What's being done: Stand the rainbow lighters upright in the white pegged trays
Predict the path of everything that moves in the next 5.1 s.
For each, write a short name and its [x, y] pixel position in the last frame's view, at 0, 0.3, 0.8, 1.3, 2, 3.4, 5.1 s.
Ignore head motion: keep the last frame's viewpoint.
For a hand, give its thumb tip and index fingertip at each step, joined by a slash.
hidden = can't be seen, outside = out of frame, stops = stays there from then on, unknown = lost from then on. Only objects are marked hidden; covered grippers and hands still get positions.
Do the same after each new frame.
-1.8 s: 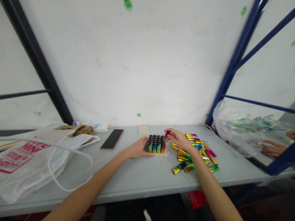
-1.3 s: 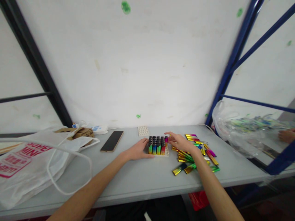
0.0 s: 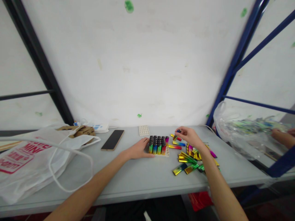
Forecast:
blue and gold lighter: [177, 134] [172, 138] [173, 129] [174, 134] [172, 139] [167, 142] [167, 142]
red and gold lighter: [175, 147] [175, 147] [175, 147] [175, 147] [175, 147] [174, 146] [172, 129]
right hand: [175, 133]/[175, 133] [173, 132]/[170, 134] [169, 130]/[169, 133] [171, 129]/[174, 137] [169, 135]/[171, 137] [176, 149]/[175, 148] [169, 128]/[170, 134]

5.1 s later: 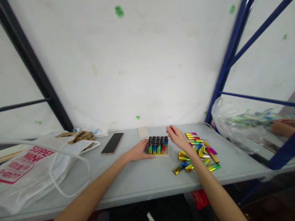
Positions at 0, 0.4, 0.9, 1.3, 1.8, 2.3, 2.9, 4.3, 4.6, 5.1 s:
red and gold lighter: [170, 128] [169, 142] [167, 144] stops
right hand: [167, 128]/[168, 134] [166, 139]/[169, 142] [168, 144]/[168, 144] [167, 146]/[168, 145] [175, 136]/[175, 133] [176, 141]/[175, 138] [176, 140]/[175, 138] unknown

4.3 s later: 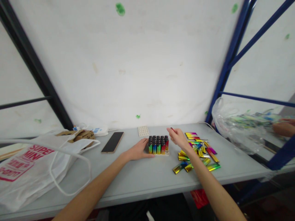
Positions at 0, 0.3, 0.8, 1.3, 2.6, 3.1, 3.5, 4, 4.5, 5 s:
red and gold lighter: hidden [173, 132] [171, 133] [171, 142] [167, 146] stops
green and gold lighter: hidden hidden hidden hidden hidden [182, 146] [177, 130] [174, 131] [174, 132] [172, 131]

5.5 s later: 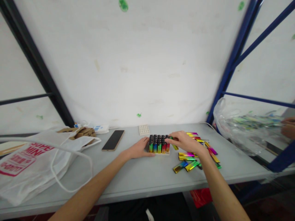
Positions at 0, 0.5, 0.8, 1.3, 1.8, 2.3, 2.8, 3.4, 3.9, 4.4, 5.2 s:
white pegged tray filled with lighters: [159, 152] [159, 152] [159, 152] [159, 152] [159, 152] [163, 142] [163, 134] stops
white pegged tray: [144, 130] [144, 130] [144, 130] [144, 130] [144, 130] [144, 130] [144, 128] [153, 147] [161, 148] [160, 148] [164, 148]
green and gold lighter: [174, 144] [169, 148] [168, 148] [169, 148] [168, 147] [171, 139] [171, 131] stops
blue and gold lighter: [179, 140] [179, 140] [179, 140] [179, 140] [179, 140] [179, 140] [179, 140] [179, 140] [177, 134] [172, 126] [173, 129]
left hand: [155, 156]/[155, 140] [155, 156]/[155, 141] [155, 156]/[155, 141] [155, 157]/[156, 141] [155, 156]/[155, 141] [158, 147]/[155, 135] [158, 138]/[154, 128] [149, 158]/[149, 153] [156, 156]/[159, 141] [152, 157]/[150, 146] [158, 155]/[157, 144]
right hand: [165, 140]/[171, 146] [167, 145]/[170, 144] [167, 147]/[170, 145] [167, 148]/[170, 146] [167, 139]/[171, 139] [173, 131]/[175, 136] [178, 130]/[179, 134] [180, 142]/[178, 138] [179, 136]/[175, 133] [174, 125]/[173, 121] [169, 127]/[173, 136]

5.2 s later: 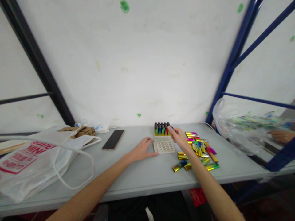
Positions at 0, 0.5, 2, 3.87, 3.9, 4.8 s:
white pegged tray: [164, 147] [165, 146] [157, 148] stops
blue and gold lighter: [172, 128] [174, 131] [159, 138] [153, 137] stops
magenta and gold lighter: hidden hidden [187, 139] hidden hidden [176, 128]
right hand: [168, 127]/[172, 135] [169, 131]/[172, 137] [157, 139]/[160, 142] unknown

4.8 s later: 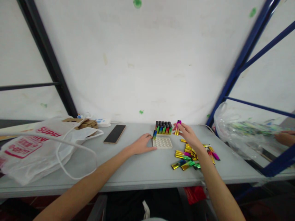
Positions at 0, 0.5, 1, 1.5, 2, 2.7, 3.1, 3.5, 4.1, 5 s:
magenta and gold lighter: [178, 128] [173, 128] [171, 133] [161, 137] [158, 139] [157, 136] [155, 136] [153, 136] [155, 136] [155, 136]
gold rainbow lighter: hidden hidden hidden [185, 141] [185, 141] [185, 141] [185, 141] [185, 141] [185, 141] [180, 148]
right hand: [178, 124]/[175, 127] [168, 126]/[171, 134] [165, 131]/[170, 138] [158, 136]/[162, 140] [156, 140]/[155, 139] [155, 136]/[158, 135] [154, 138]/[156, 136] [155, 140]/[157, 141] [154, 139]/[157, 140] [181, 151]/[181, 150]

